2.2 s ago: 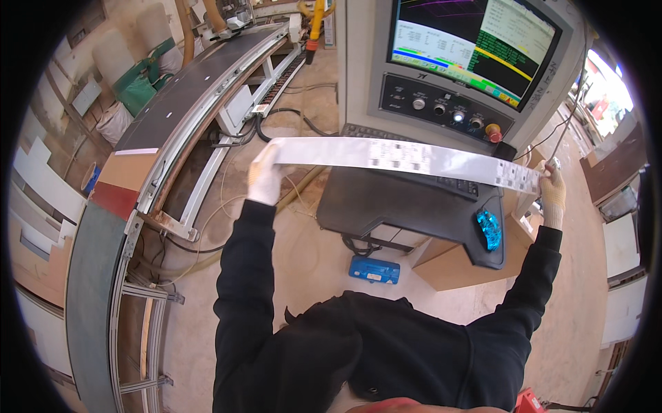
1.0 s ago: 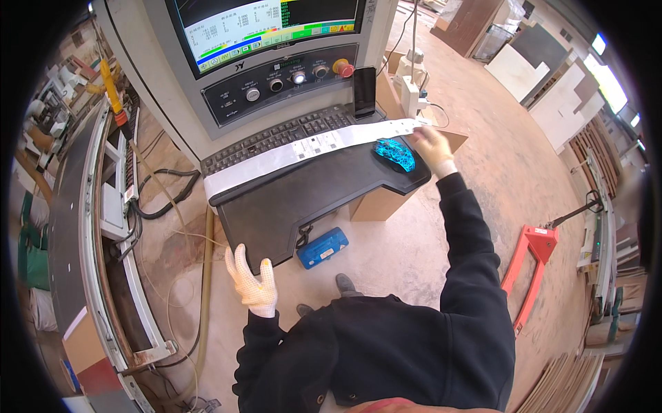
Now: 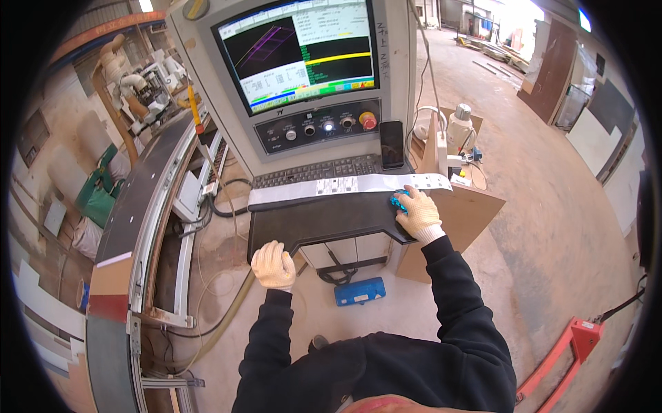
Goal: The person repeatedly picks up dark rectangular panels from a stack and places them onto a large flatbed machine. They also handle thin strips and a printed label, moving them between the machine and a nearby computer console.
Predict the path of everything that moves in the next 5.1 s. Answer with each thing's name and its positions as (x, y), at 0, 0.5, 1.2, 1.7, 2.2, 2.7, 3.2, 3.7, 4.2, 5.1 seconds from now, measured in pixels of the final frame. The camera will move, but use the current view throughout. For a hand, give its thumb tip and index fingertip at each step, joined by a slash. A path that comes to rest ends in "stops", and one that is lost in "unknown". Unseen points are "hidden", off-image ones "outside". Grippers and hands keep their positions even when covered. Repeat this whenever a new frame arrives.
yellow air blow gun: (194, 107) (194, 107) (194, 107) (194, 107) (194, 107) (136, 141) (175, 242) (192, 208) (193, 174) (246, 134)
left hand: (286, 252)/(281, 244) (286, 251)/(279, 243) (289, 249)/(279, 240) (296, 251)/(287, 241) (262, 305)/(266, 303) (189, 277)/(194, 275) (166, 237)/(173, 232) (154, 212)/(158, 213) (170, 180)/(175, 182) (210, 159)/(210, 162)
right hand: (401, 213)/(398, 197) (398, 213)/(395, 197) (396, 210)/(393, 191) (380, 188)/(382, 171) (229, 131)/(237, 127) (168, 148)/(169, 147) (185, 245)/(182, 235) (189, 211)/(192, 210) (190, 174)/(192, 173) (242, 135)/(243, 137)

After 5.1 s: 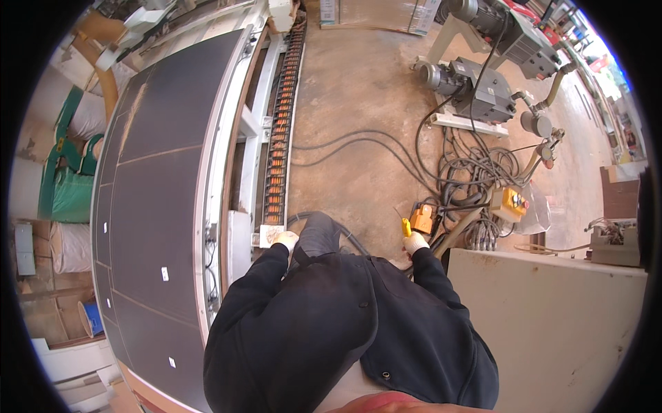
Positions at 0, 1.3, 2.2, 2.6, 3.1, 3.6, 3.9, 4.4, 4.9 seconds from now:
yellow air blow gun: (407, 227) (314, 26) (273, 32) (256, 38) (290, 8) (298, 24) (293, 6) (290, 12) (266, 51)
left hand: (297, 238)/(297, 240) (296, 134)/(295, 143) (224, 110)/(212, 113) (220, 109)/(212, 113) (213, 120)/(207, 126) (237, 60)/(238, 69) (248, 63)/(250, 72) (327, 140)/(331, 148) (449, 191)/(461, 204)
right hand: (404, 240)/(404, 242) (325, 33)/(323, 36) (285, 38)/(287, 40) (268, 43)/(272, 44) (297, 14)/(301, 16) (308, 22)/(310, 25) (296, 12)/(297, 14) (293, 21)/(296, 22) (268, 59)/(271, 59)

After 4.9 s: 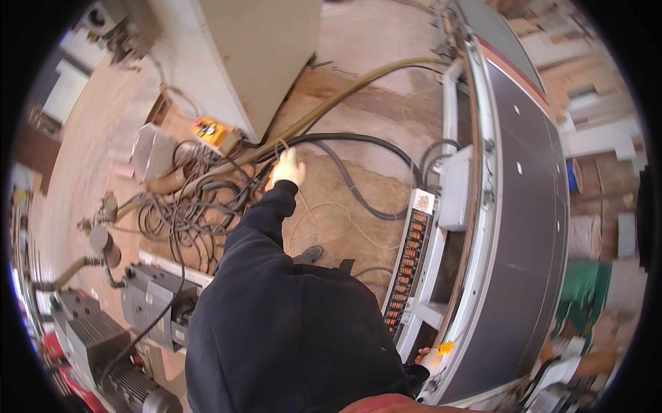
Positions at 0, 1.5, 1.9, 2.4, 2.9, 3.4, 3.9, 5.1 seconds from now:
yellow air blow gun: (445, 349) (326, 353) outside outside outside outside outside (415, 403)
left hand: (301, 163)/(291, 147) (398, 299)/(394, 297) (330, 307)/(333, 303) (326, 336)/(325, 331) (321, 328)/(320, 322) (313, 349)/(311, 345) (328, 358)/(330, 349) outside/(376, 406)
right hand: (437, 346)/(433, 347) (318, 357)/(320, 353) outside outside outside outside outside (415, 402)/(413, 400)

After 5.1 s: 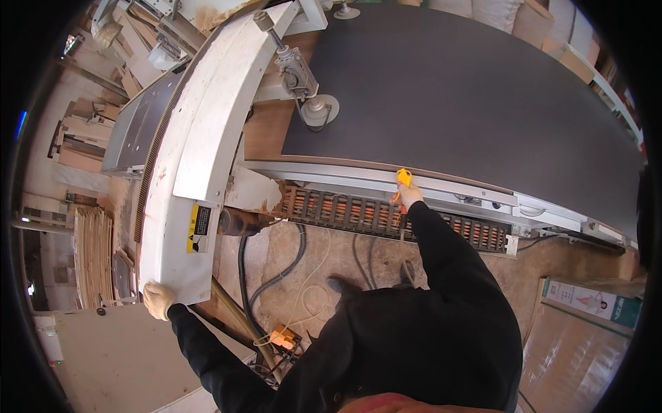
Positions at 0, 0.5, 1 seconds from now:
yellow air blow gun: (403, 180) (387, 179) (372, 177)
left hand: (151, 282)/(149, 285) (159, 273)/(155, 270) (158, 270)/(155, 268)
right hand: (399, 182)/(397, 185) (380, 178)/(379, 181) (366, 178)/(364, 181)

